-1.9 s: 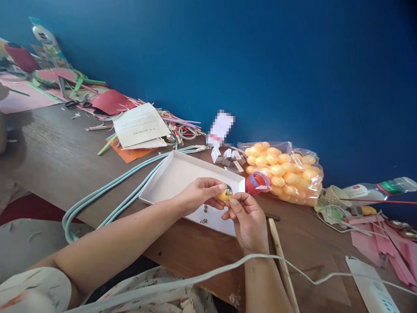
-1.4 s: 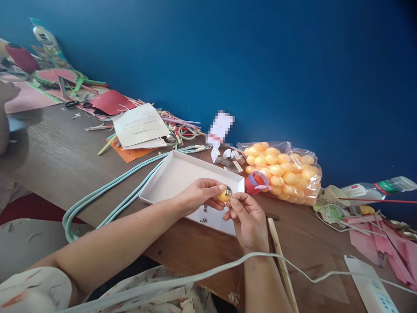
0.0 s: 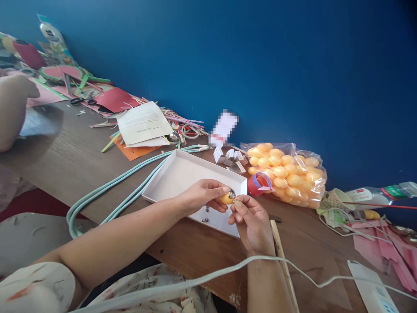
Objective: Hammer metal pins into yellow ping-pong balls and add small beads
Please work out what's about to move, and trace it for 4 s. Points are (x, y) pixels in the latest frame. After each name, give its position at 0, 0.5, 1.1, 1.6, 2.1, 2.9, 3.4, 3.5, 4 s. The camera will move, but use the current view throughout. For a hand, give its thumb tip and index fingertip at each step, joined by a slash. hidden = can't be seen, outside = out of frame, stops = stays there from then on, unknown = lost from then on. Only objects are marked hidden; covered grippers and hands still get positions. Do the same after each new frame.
left hand: (234, 188)/(230, 196) (234, 188)/(230, 196) (234, 189)/(230, 197) (234, 189)/(229, 197) (234, 189)/(230, 196) (232, 187)/(231, 194) (232, 190)/(235, 190) (232, 190)/(236, 190) (229, 185)/(238, 184)
right hand: (236, 201)/(236, 202) (236, 201)/(236, 203) (236, 202)/(237, 203) (235, 201)/(237, 202) (234, 201)/(237, 203) (240, 197)/(239, 199) (235, 200)/(239, 201) (234, 200)/(239, 201) (244, 198)/(242, 200)

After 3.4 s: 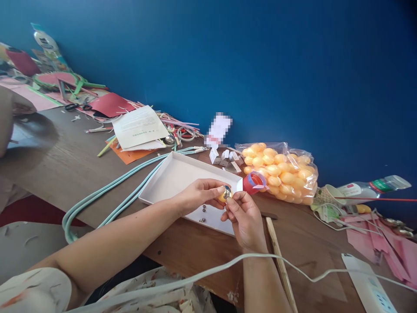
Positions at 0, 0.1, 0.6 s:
right hand: (230, 198)/(234, 200) (229, 199)/(234, 200) (239, 196)/(237, 199)

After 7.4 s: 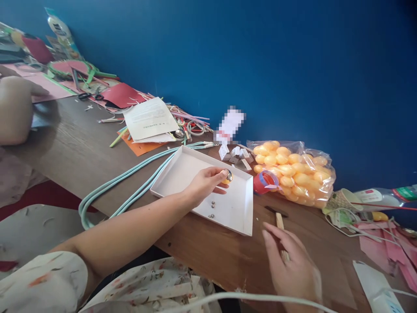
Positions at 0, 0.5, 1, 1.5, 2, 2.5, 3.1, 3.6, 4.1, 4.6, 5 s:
yellow ball with metal cap: (227, 177) (223, 171) (225, 174) (229, 178) (231, 182) (233, 184) stops
small metal pin: (213, 203) (220, 199) (229, 195) (237, 191) (235, 194) (236, 192) (236, 191) hidden hidden hidden hidden
left hand: (231, 170)/(230, 175) (226, 165)/(225, 169) (228, 167)/(227, 172) (229, 171)/(231, 177) (231, 175)/(232, 180) (234, 178)/(236, 182) stops
right hand: (268, 234)/(266, 226) (218, 202)/(215, 203) (226, 195)/(225, 198) (239, 193)/(237, 193) stops

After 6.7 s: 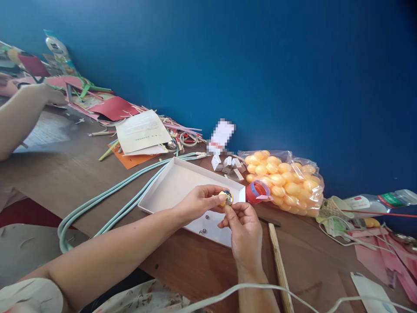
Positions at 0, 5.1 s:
yellow ball with metal cap: (226, 199) (218, 192)
left hand: (229, 196)/(231, 195) (221, 186)/(221, 192)

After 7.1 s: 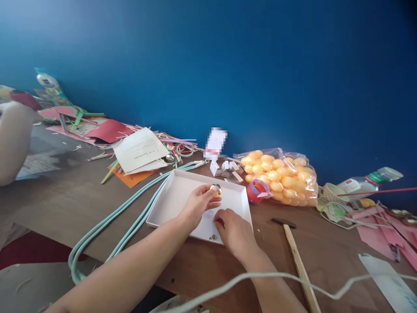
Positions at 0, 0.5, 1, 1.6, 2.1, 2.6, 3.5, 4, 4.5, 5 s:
yellow ball with metal cap: (216, 191) (219, 195) (224, 198) (227, 201) (228, 202) (228, 204) (229, 205) stops
left hand: (218, 187)/(218, 191) (221, 189)/(221, 193) (225, 193)/(226, 196) (224, 195)/(228, 198) (226, 198)/(229, 201) (228, 198)/(230, 201) (230, 198)/(231, 204) (231, 198)/(233, 207) (232, 199)/(234, 210) (232, 199)/(234, 211)
right hand: (221, 221)/(217, 223) (232, 213)/(232, 214) (241, 211)/(238, 210) (244, 214)/(243, 212) (247, 214)/(247, 211) (250, 213)/(251, 212) (239, 213)/(239, 211) stops

